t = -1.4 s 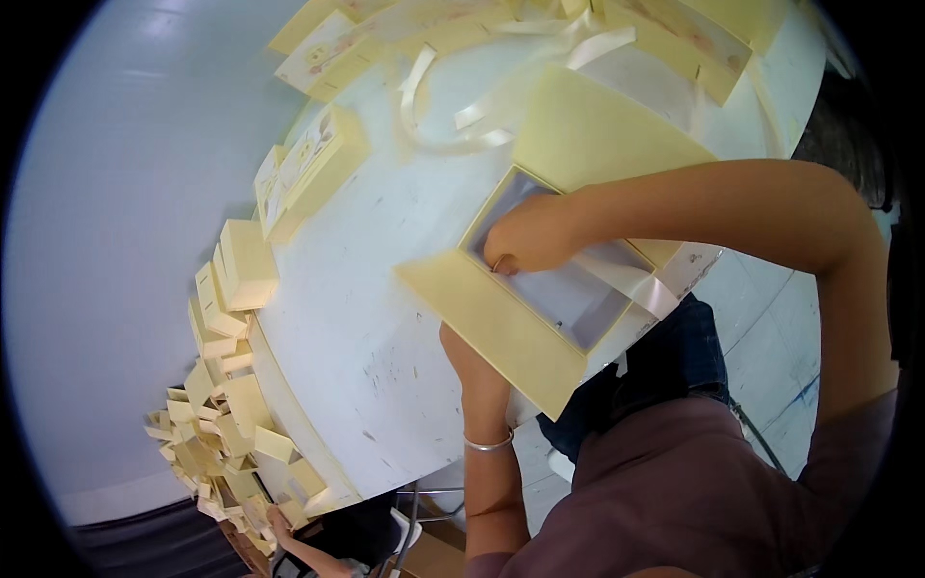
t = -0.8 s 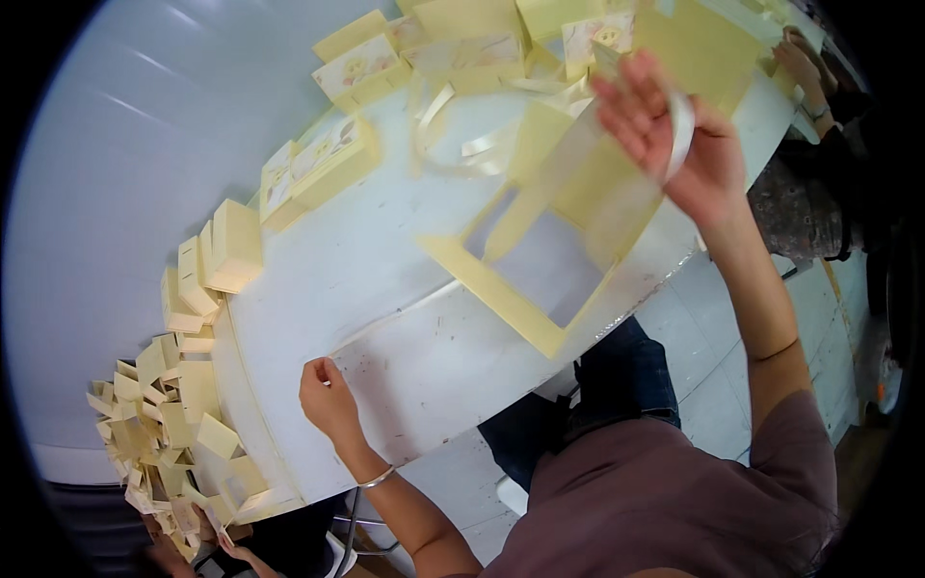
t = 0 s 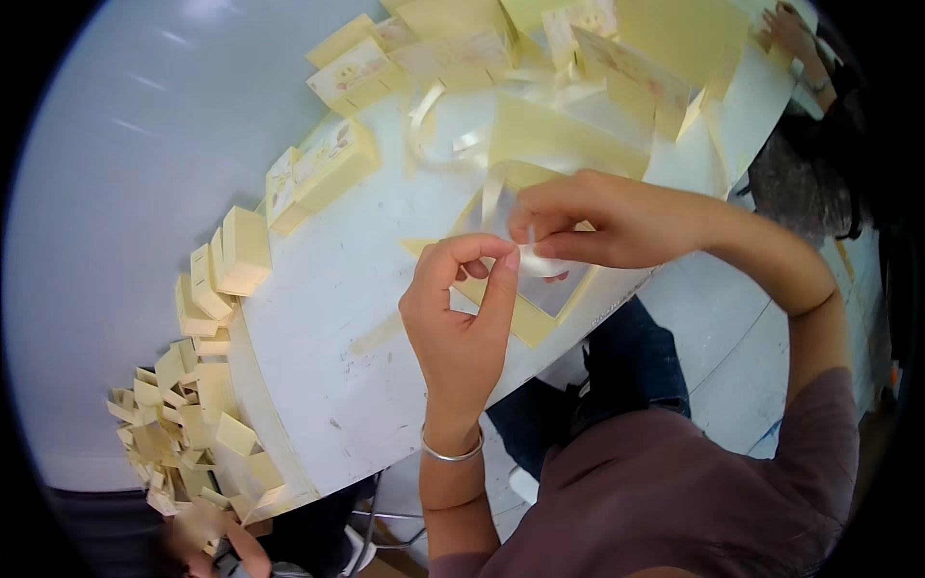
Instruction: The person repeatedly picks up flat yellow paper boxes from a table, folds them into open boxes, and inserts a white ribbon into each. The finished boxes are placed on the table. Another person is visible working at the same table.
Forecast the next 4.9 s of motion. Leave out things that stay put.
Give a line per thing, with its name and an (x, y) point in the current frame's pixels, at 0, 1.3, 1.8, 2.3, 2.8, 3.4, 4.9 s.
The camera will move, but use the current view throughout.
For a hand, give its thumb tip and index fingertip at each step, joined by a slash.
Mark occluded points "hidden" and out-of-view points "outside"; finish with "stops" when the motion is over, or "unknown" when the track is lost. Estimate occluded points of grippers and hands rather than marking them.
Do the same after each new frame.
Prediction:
yellow paper gift box: (528, 231) (508, 259) (508, 256) (516, 247) (520, 244) (523, 205) (659, 63)
white satin ribbon: (532, 260) (583, 132) (580, 134) (580, 136) (591, 135) (538, 210) (522, 105)
yellow paper gift box: (335, 162) (335, 162) (335, 162) (335, 162) (335, 162) (335, 162) (478, 340)
left hand: (516, 262)/(503, 243) (503, 353)/(490, 334) (506, 357)/(495, 338) (522, 351)/(506, 329) (524, 346)/(505, 322) (389, 377)/(383, 374) (456, 334)/(437, 270)
right hand: (549, 251)/(538, 249) (574, 277)/(567, 278) (566, 280)/(565, 278) (563, 302)/(547, 305) (549, 300)/(545, 302) (581, 312)/(566, 281) (586, 300)/(581, 246)

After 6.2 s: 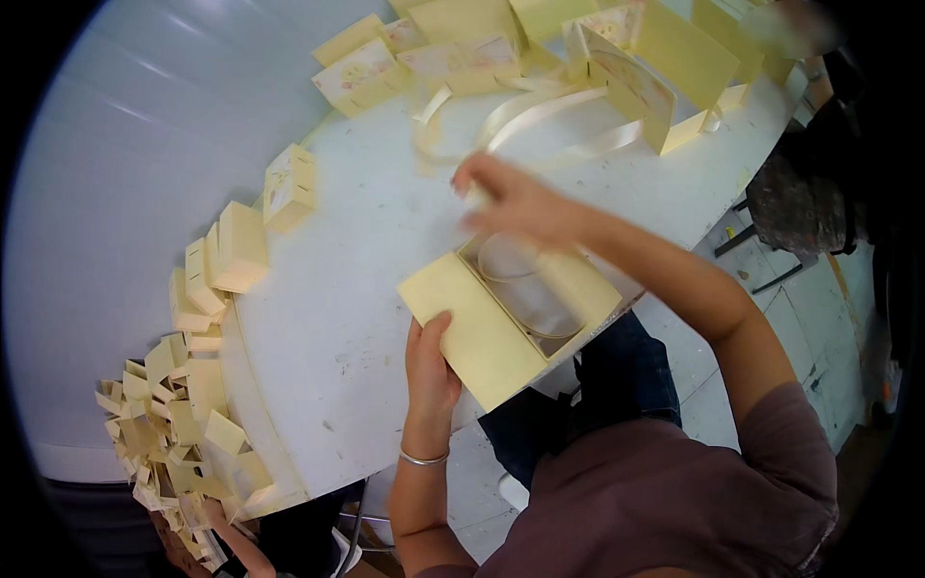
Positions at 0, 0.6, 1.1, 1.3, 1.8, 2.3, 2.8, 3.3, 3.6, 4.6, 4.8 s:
yellow paper gift box: (513, 303) (556, 258) (573, 248) (573, 248) (573, 248) (573, 248) (573, 248) (550, 263) (543, 261) (548, 253) (560, 242)
white satin ribbon: (523, 289) (526, 245) (601, 101) (807, 216) (731, 260) (666, 266) (613, 384) (612, 297) (599, 308) (581, 280) (570, 255)
left hand: (445, 311)/(449, 289) (490, 306)/(467, 277) (599, 234)/(609, 247) (627, 386)/(637, 412) (664, 397)/(654, 332) (604, 319)/(625, 310) (572, 277)/(595, 258) (485, 341)/(411, 299) (485, 349)/(408, 312) (482, 279)/(477, 281) (381, 319)/(381, 325)
right hand: (486, 211)/(473, 192) (565, 273)/(567, 263) outside unknown

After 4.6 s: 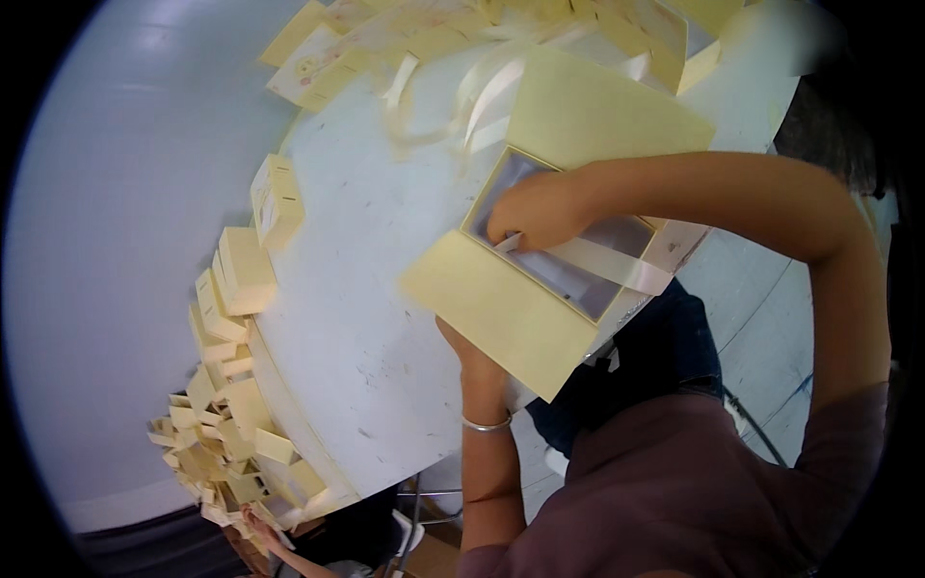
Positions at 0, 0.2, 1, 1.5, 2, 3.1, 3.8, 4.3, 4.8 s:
yellow paper gift box: (556, 238) (570, 223) (570, 223) (540, 245) (551, 245) (528, 250) (533, 244) (536, 243) (538, 232)
white satin ribbon: (600, 260) (582, 236) (545, 208) (550, 96) (490, 278) (618, 133) (610, 121) (608, 122) (565, 147)
left hand: (488, 272)/(484, 273) (391, 329)/(393, 333) (366, 383)/(353, 379) (542, 369)/(543, 355) (474, 338)/(459, 319) (413, 383)/(434, 322) (524, 363)/(501, 331) (541, 374)/(519, 335) (467, 319)/(450, 304)
right hand: (521, 249)/(506, 245) (547, 237)/(508, 225) (596, 6)/(615, 43) outside/(519, 16) (574, 230)/(588, 241) (587, 291)/(588, 293) (587, 287)/(584, 286) (581, 292)/(579, 299) (567, 336)/(559, 318)

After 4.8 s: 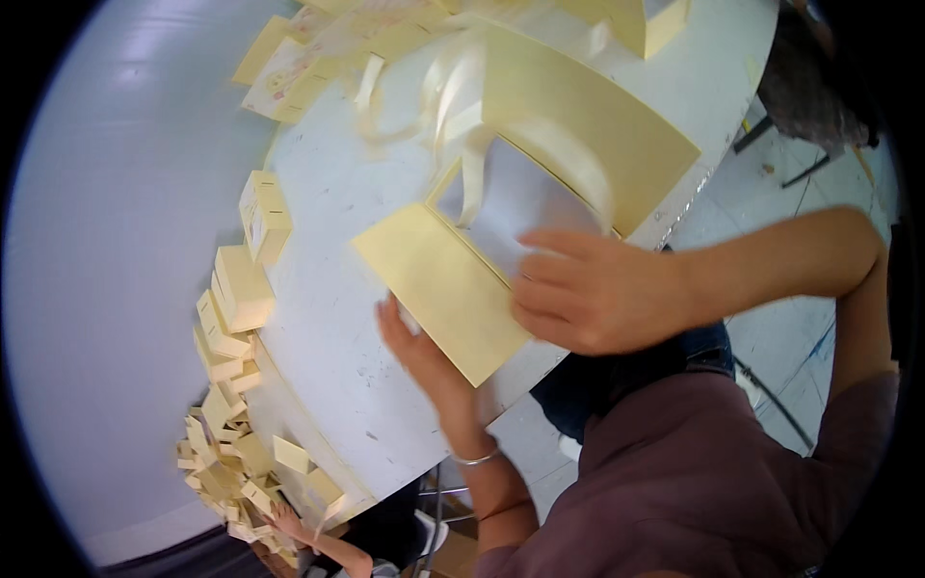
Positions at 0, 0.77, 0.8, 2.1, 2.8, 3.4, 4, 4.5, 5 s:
yellow paper gift box: (513, 217) outside outside (573, 10) stops
white satin ribbon: (528, 127) (482, 149) (488, 146) (452, 135) stops
yellow paper gift box: (264, 217) (264, 217) (264, 217) (365, 300) (454, 323) (473, 331) (503, 276) (506, 273) (516, 285)
left hand: (455, 312)/(437, 299) (444, 274)/(433, 275) (451, 260)/(437, 258) (296, 311)/(290, 305) (353, 331)/(390, 298) (457, 340)/(348, 352) (471, 359)/(445, 293) (471, 386)/(478, 349) (454, 402)/(437, 343)
right hand: (553, 318)/(541, 300) (629, 81)/(606, 44) (632, 68)/(604, 32) (426, 304)/(386, 270) (533, 344)/(485, 302) (486, 293)/(465, 287) (451, 227)/(441, 191) (482, 108)/(464, 103) (534, 277)/(547, 251)

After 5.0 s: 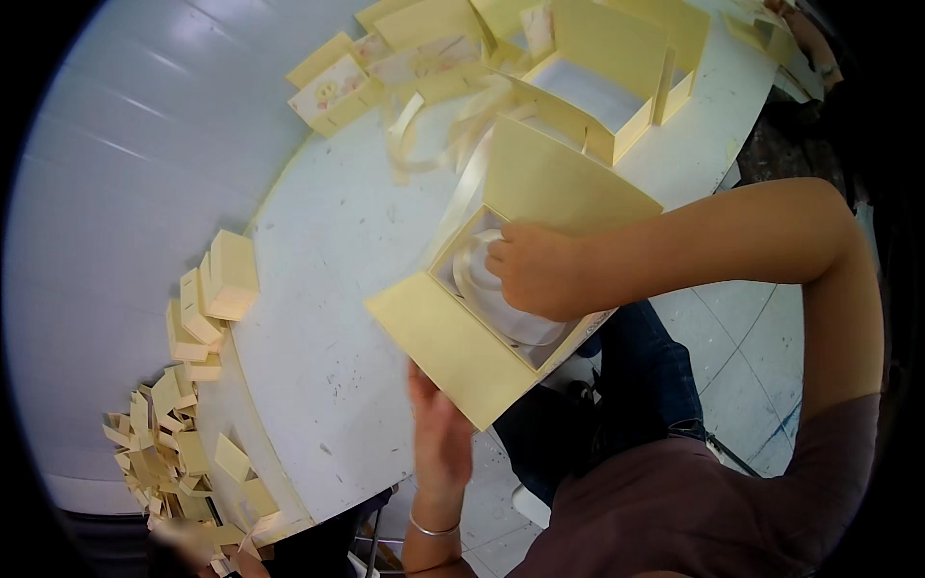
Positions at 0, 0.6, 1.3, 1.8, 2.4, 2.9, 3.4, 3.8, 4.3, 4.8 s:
yellow paper gift box: (513, 289) (521, 269) (521, 269) (521, 269) (521, 269) (521, 269) (518, 264) (507, 275) (537, 260) (537, 260)
white satin ribbon: (484, 282) (667, 179) (701, 344) (666, 287) (563, 412) (487, 176) (574, 310) (576, 313) (590, 294) (608, 126)
left hand: (435, 395)/(424, 346) outside (501, 296)/(564, 285) (582, 336)/(582, 328) (589, 384)/(580, 364) (397, 370)/(340, 322) (446, 354)/(398, 299) (432, 322)/(421, 303) (372, 322)/(371, 321) (323, 364)/(324, 365)
right hand: (523, 303)/(538, 280) (700, 64)/(664, 89) (797, 365)/(755, 327) (788, 187)/(792, 161) (585, 399)/(569, 387) (402, 140)/(400, 154) (476, 276)/(472, 277) (465, 285)/(461, 292) (523, 259)/(491, 253) (714, 54)/outside

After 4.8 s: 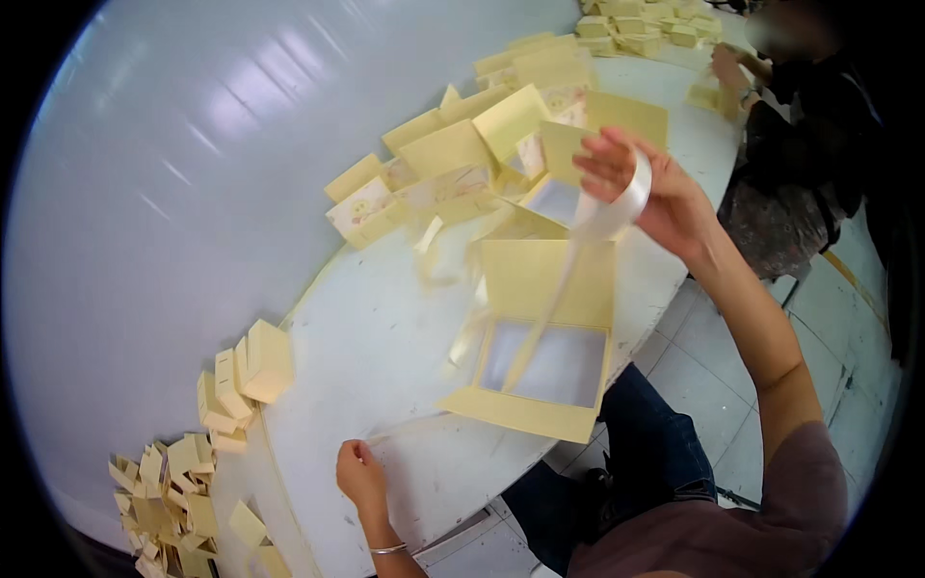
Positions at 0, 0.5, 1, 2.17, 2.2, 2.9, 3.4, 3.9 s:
yellow paper gift box: (542, 354) (542, 354) (529, 355) (528, 352) (528, 353) (598, 176) (583, 186) (583, 186)
white satin ribbon: (578, 246) (597, 274) (506, 370) (525, 350) (527, 351) (546, 288) stops
left hand: (358, 445)/(358, 447) (363, 452)/(332, 440) (530, 459)/(514, 451) (402, 458)/(400, 457) (401, 459)/(399, 460) (465, 375)/(464, 370) (374, 401)/(371, 399) (377, 406)/(376, 407)
right hand: (646, 171)/(602, 124) (622, 122)/(603, 153) (569, 376)/(559, 380) (572, 422)/(570, 388) (570, 421)/(572, 388) (629, 236)/(627, 215) (384, 357)/(343, 355) (288, 355)/(274, 365)

